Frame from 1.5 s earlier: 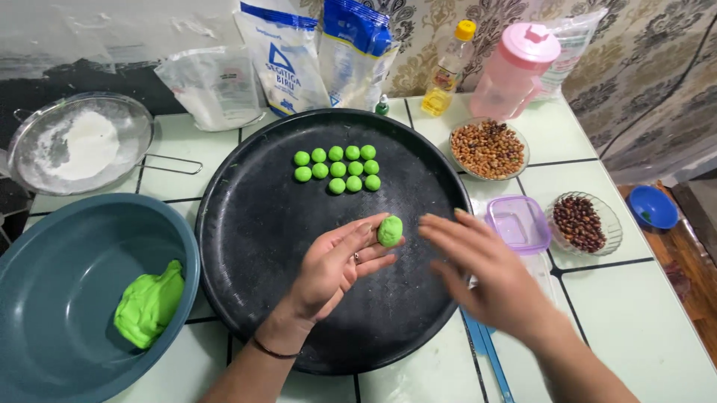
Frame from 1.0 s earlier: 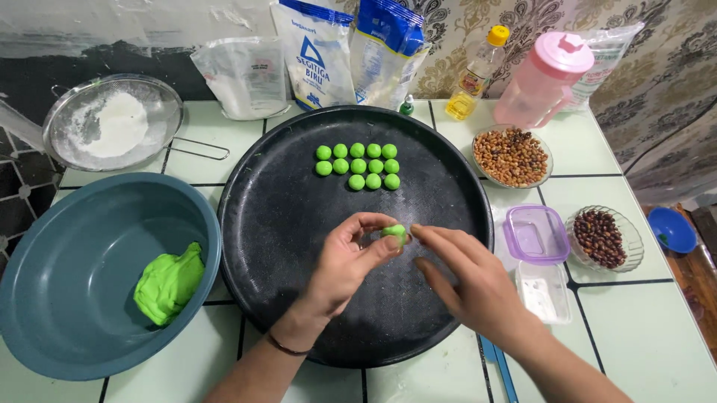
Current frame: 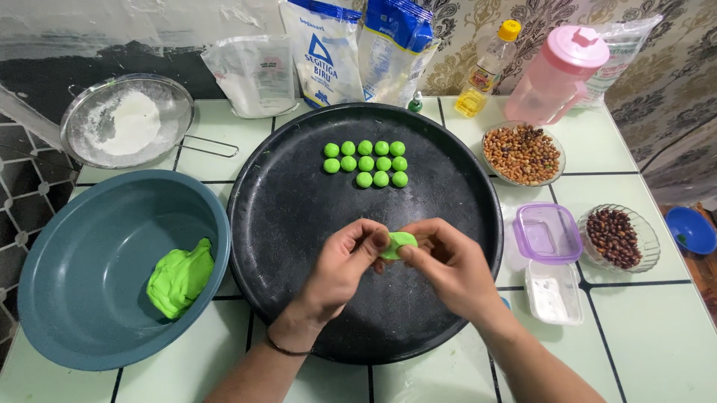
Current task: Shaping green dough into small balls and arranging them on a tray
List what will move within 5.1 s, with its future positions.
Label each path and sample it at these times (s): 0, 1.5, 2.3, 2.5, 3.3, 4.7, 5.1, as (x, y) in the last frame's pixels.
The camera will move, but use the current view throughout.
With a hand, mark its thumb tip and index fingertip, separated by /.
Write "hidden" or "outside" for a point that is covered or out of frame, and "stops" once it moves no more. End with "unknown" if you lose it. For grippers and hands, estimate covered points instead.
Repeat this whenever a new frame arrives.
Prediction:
left hand: (384, 236)/(391, 245) (385, 248)/(392, 252) (392, 260)/(385, 226) (391, 253)/(383, 226) (396, 256)/(394, 250) (382, 262)/(386, 252) (380, 248)/(395, 236)
right hand: (403, 253)/(401, 230) (412, 255)/(414, 229) (411, 261)/(396, 234) (401, 271)/(393, 231) (412, 257)/(409, 241) (426, 249)/(417, 238) (407, 241)/(411, 226)

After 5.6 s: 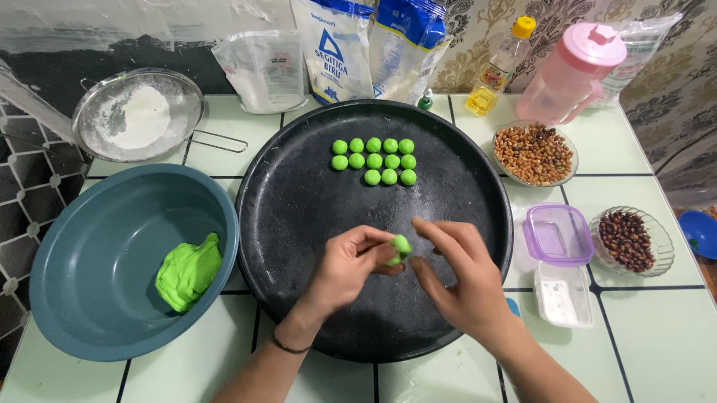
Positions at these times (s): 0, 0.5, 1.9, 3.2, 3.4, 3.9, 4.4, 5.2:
small green dough ball: (399, 247) (409, 253) hidden hidden hidden (416, 264) (388, 265) (379, 257)
left hand: (392, 249)/(394, 242) (400, 258)/(399, 259) (340, 201)/(389, 174) (381, 219)/(409, 204) (371, 243)/(406, 201) (413, 232)/(417, 204) (349, 207)/(402, 183) (347, 204)/(394, 191)
right hand: (416, 261)/(413, 233) (422, 250)/(415, 240) (338, 344)/(324, 258) (358, 319)/(365, 226) (372, 272)/(393, 202) (442, 226)/(428, 176) (401, 273)/(397, 250) (409, 280)/(397, 254)

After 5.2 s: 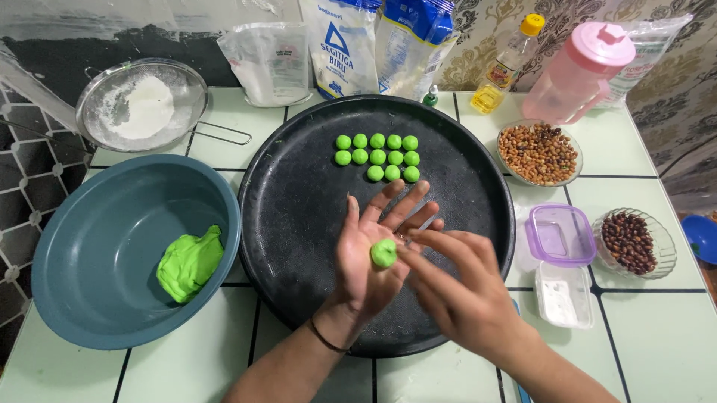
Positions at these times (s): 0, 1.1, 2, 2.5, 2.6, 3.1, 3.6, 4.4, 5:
small green dough ball: (383, 253) (381, 256) (375, 255) (369, 256) (368, 255) (364, 251) (373, 253) (367, 261) (373, 259)
left hand: (352, 199)/(400, 188) (346, 203)/(396, 204) (349, 204)/(388, 207) (345, 205)/(381, 209) (343, 205)/(380, 209) (337, 201)/(376, 200) (330, 197)/(383, 184) (336, 206)/(383, 200) (349, 205)/(396, 201)
right hand: (413, 277)/(402, 251) (543, 165)/(535, 158) (512, 150)/(513, 148) (511, 136)/(511, 137) (511, 137)/(512, 136) (522, 136)/(530, 130) (398, 257)/(392, 252) (378, 277)/(373, 264) (382, 267)/(378, 257)

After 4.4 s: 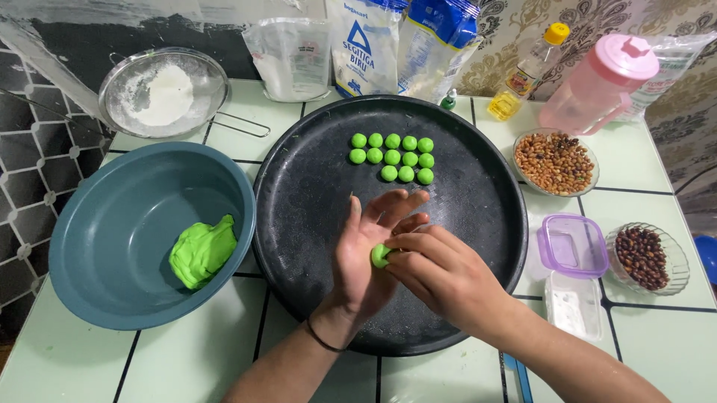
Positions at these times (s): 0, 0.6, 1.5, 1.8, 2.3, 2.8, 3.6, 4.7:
small green dough ball: (381, 256) (387, 255) (389, 254) (390, 253) (392, 257) stops
left hand: (352, 201)/(399, 197) (365, 201)/(412, 199) (358, 198)/(408, 200) (359, 196)/(410, 201) (358, 198)/(410, 206) (357, 197)/(410, 206) (363, 199)/(414, 205) (378, 200)/(418, 210)
right hand: (392, 273)/(387, 260) (396, 262)/(392, 253) (401, 265)/(398, 251) (404, 268)/(400, 249) (409, 271)/(406, 252) (411, 270)/(411, 254) (410, 267)/(409, 253) (400, 266)/(398, 258)

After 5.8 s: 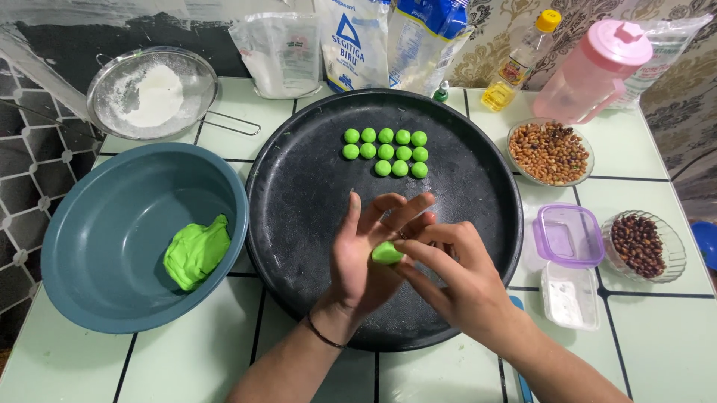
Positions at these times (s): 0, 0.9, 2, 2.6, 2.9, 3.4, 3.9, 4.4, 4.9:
small green dough ball: (387, 253) (384, 253) (379, 249) (380, 246) (377, 246) (379, 249) (400, 247) hidden hidden
left hand: (353, 196)/(399, 203) (347, 193)/(396, 199) (334, 193)/(386, 189) (339, 194)/(385, 190) (336, 191)/(384, 187) (329, 190)/(384, 186) (350, 189)/(406, 178) (369, 194)/(429, 179) (354, 181)/(413, 159)
right hand: (404, 267)/(400, 249) (408, 260)/(406, 247) (399, 295)/(398, 248) (388, 303)/(379, 257) (400, 294)/(397, 247) (408, 296)/(407, 244) (397, 262)/(407, 239) (371, 273)/(357, 217) (353, 269)/(347, 212)

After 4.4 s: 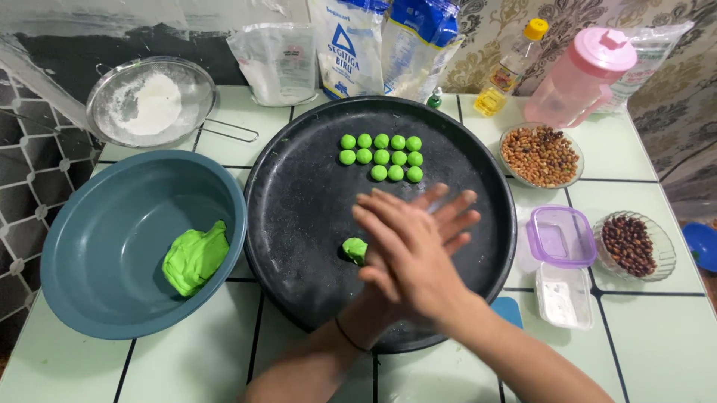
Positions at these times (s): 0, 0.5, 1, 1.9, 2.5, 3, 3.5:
left hand: (367, 197)/(425, 182) (352, 185)/(409, 163) (365, 213)/(416, 190) (379, 165)/(423, 161) (346, 152)/(400, 136) (364, 151)/(404, 146) (348, 155)/(402, 145)
right hand: (369, 273)/(354, 219) (351, 271)/(345, 214) (347, 262)/(348, 202) (364, 229)/(378, 169) (359, 213)/(372, 154) (357, 194)/(361, 146) (363, 204)/(371, 153)

